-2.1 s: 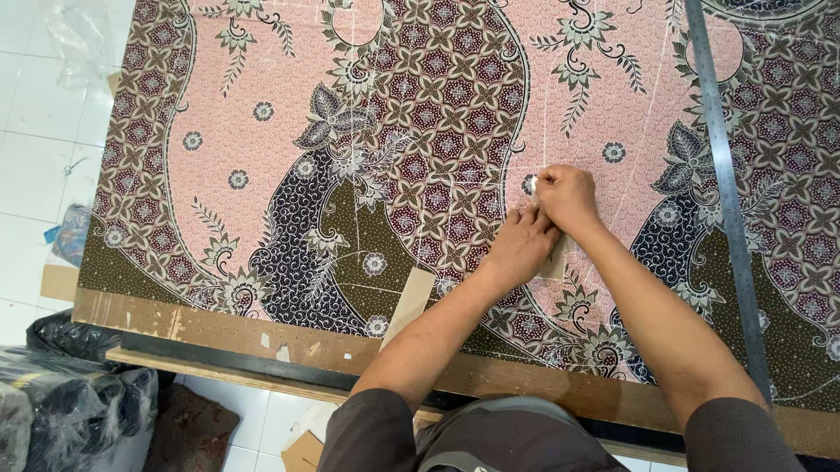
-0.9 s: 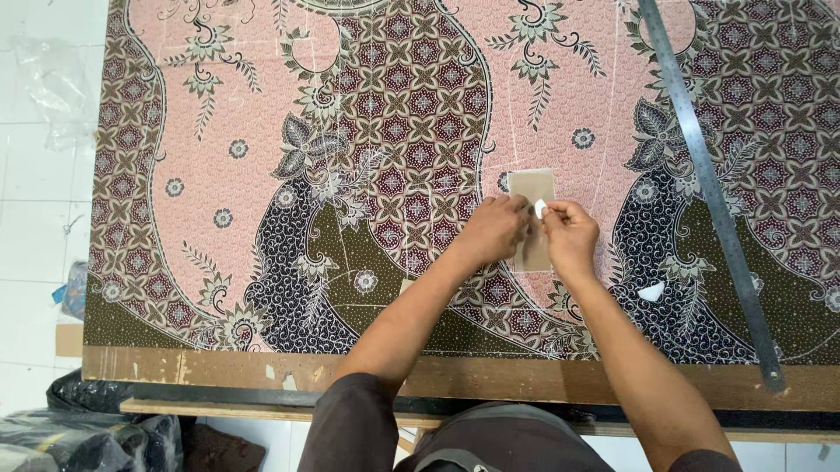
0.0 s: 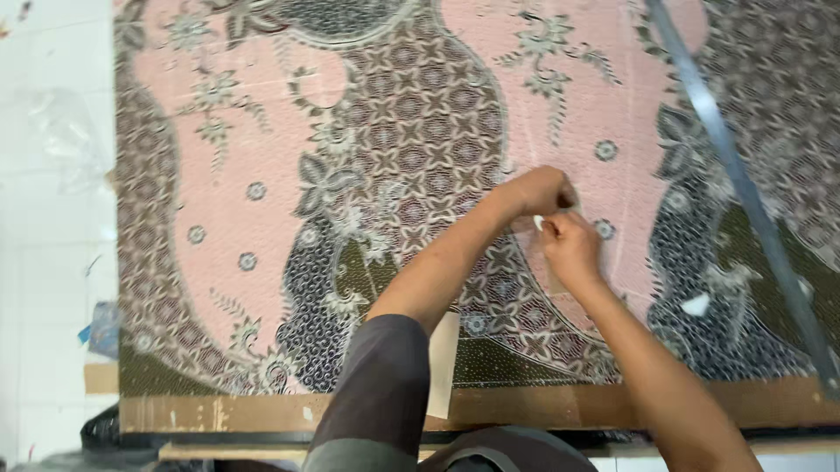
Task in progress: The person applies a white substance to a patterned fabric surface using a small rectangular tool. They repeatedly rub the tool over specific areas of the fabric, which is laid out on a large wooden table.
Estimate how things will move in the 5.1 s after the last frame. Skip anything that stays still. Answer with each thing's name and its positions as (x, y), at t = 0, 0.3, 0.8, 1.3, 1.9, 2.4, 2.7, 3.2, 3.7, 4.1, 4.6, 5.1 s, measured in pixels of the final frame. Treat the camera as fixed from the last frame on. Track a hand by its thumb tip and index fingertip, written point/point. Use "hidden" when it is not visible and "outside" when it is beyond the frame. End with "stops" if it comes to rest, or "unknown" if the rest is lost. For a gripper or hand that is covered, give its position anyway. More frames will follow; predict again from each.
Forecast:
wide notched cardboard template: (556, 243) (544, 250) (553, 250) (562, 233) (566, 248) (570, 267) (549, 373) (536, 391) (555, 393) (587, 402) (593, 389) (753, 269)
narrow cardboard strip: (442, 364) (442, 364) (442, 364) (442, 364) (442, 364) (442, 364) (442, 364) (442, 364) (442, 364) (442, 364) (442, 364) (466, 400)
small white tailor's chalk: (538, 222) (525, 229) (535, 231) (538, 245) (616, 366) (634, 399) (636, 401) (627, 385) (623, 393) hidden hidden hidden
left hand: (555, 213)/(564, 207) (547, 220)/(565, 212) (545, 213)/(566, 208) (547, 224)/(562, 214) (551, 223)/(564, 190) (545, 242)/(531, 202) (512, 323)/(503, 309) (491, 342)/(484, 335) (499, 346)/(493, 338) (522, 348)/(517, 340) (499, 351)/(493, 343) (438, 372)/(415, 366)
right hand: (545, 225)/(547, 222) (530, 231)/(529, 228) (542, 234)/(541, 230) (544, 251)/(544, 246) (623, 372)/(624, 363) (642, 404)/(641, 395) (648, 399)/(640, 391) (636, 380)/(632, 378) (619, 381)/(619, 382) (581, 404)/(577, 403) (599, 384)/(600, 393) (755, 280)/(754, 283)

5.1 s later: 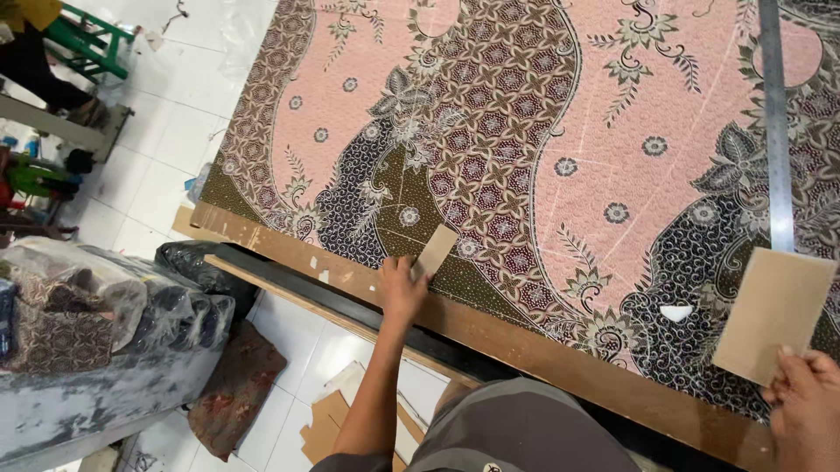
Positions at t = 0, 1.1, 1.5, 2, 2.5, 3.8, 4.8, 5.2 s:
narrow cardboard strip: (430, 257) (428, 259) (426, 259) (429, 254) (429, 254) (511, 296) (694, 266) (720, 269)
left hand: (429, 274)/(414, 259) (425, 274)/(410, 262) (426, 277)/(410, 260) (419, 272)/(411, 254) (423, 274)/(410, 256) (509, 298)/(502, 289) (502, 305)/(502, 294) (499, 308)/(500, 295)
right hand: (783, 348)/(782, 353) (671, 320)/(689, 308) (667, 323)/(689, 327) (667, 323)/(686, 331) (667, 325)/(681, 308) (571, 336)/(565, 328) (677, 320)/(684, 306) (707, 318)/(717, 303)

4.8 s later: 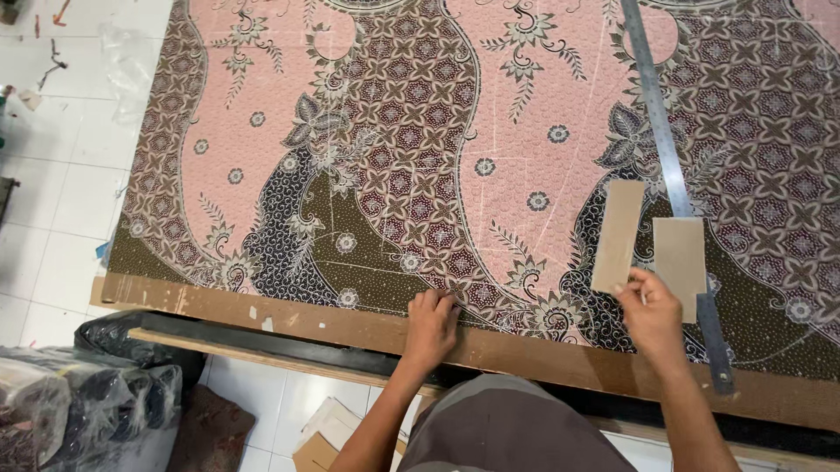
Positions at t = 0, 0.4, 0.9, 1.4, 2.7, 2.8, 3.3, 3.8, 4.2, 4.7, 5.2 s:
narrow cardboard strip: (617, 236) (640, 234) (597, 203) (565, 192) (512, 191) stops
small white tailor's chalk: hidden hidden hidden hidden (580, 270) (583, 268) (568, 252) (546, 213) (532, 180) (527, 167) (524, 212)
left hand: (456, 311)/(453, 299) (454, 313)/(452, 301) (454, 315)/(452, 300) (455, 316)/(454, 301) (516, 205)/(509, 175) (514, 205)/(508, 175) (505, 206)/(513, 181) (508, 206)/(517, 183) (510, 207)/(517, 185) (510, 205)/(518, 184) (514, 213)/(518, 184)
right hand: (614, 288)/(617, 274) (639, 279)/(644, 264) (599, 249)/(605, 237) (573, 232)/(579, 222) (575, 273)/(574, 257) (579, 273)/(578, 255) (569, 252)/(569, 243) (549, 221)/(546, 217) (534, 184)/(536, 179) (532, 165)/(531, 166) (528, 213)/(528, 214)

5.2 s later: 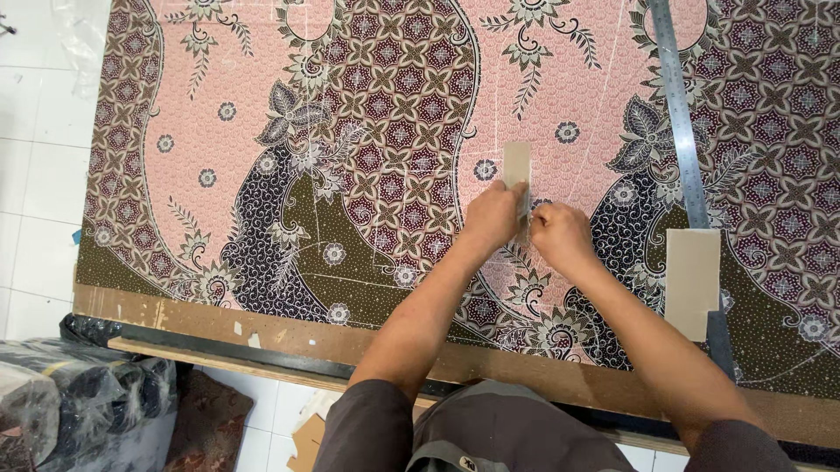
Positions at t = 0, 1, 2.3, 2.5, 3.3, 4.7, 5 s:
wide notched cardboard template: (693, 282) (693, 282) (693, 282) (693, 282) (693, 282) (724, 278) (726, 280)
narrow cardboard strip: (517, 191) (494, 217) (498, 297) (500, 299) (508, 303) (459, 276) (462, 276)
small white tailor's chalk: (530, 216) (559, 314) hidden hidden hidden hidden hidden
left hand: (520, 217)/(523, 184) (490, 239)/(495, 196) (503, 320)/(494, 286) (502, 320)/(496, 287) (509, 329)/(503, 297) (456, 300)/(452, 287) (456, 299)/(451, 287)
right hand: (535, 218)/(535, 218) (570, 318)/(560, 306) (526, 342)/(523, 340) (528, 343)/(523, 336) (556, 332)/(549, 333) (715, 312)/(761, 300) (693, 314)/(760, 297)

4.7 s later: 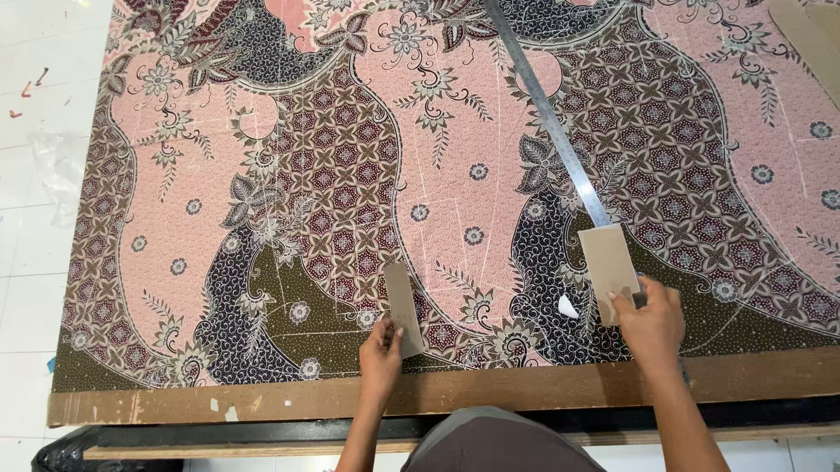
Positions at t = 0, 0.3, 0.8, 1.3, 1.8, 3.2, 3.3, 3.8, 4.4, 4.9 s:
wide notched cardboard template: (610, 271) (609, 271) (613, 270) (613, 269) (600, 231) (511, 244) (507, 238) (479, 135) (476, 100) (469, 98)
right hand: (612, 300)/(641, 284) (594, 303)/(637, 279) (605, 294)/(647, 276) (605, 292)/(645, 276) (605, 253)/(614, 253) (531, 267)/(540, 264) (533, 257)/(538, 255) (498, 151)/(500, 143) (498, 119)/(496, 111) (492, 112)/(491, 107)

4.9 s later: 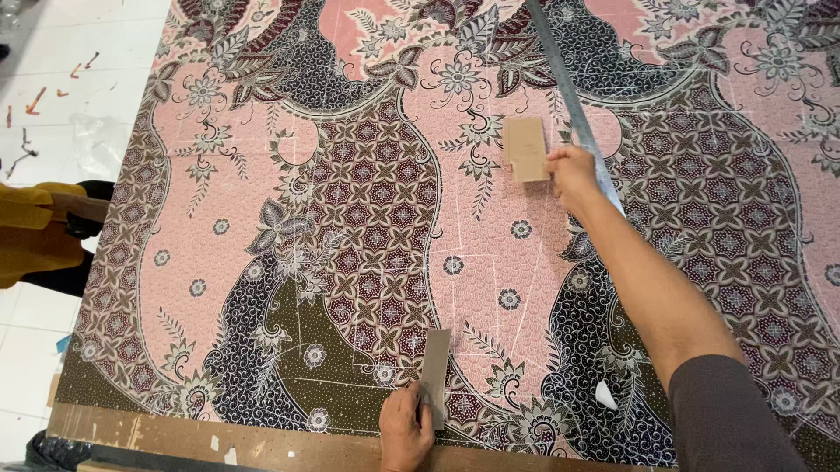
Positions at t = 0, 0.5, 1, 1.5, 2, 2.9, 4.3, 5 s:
wide notched cardboard template: (526, 149) (518, 162) (525, 162) (522, 162) (534, 155) (535, 194) (530, 175) (532, 138)
right hand: (549, 166)/(548, 161) (539, 185)/(539, 180) (544, 186)/(543, 178) (543, 182)/(541, 179) (556, 176)/(555, 171) (551, 219)/(554, 208) (543, 195)/(546, 190) (550, 163)/(551, 157)

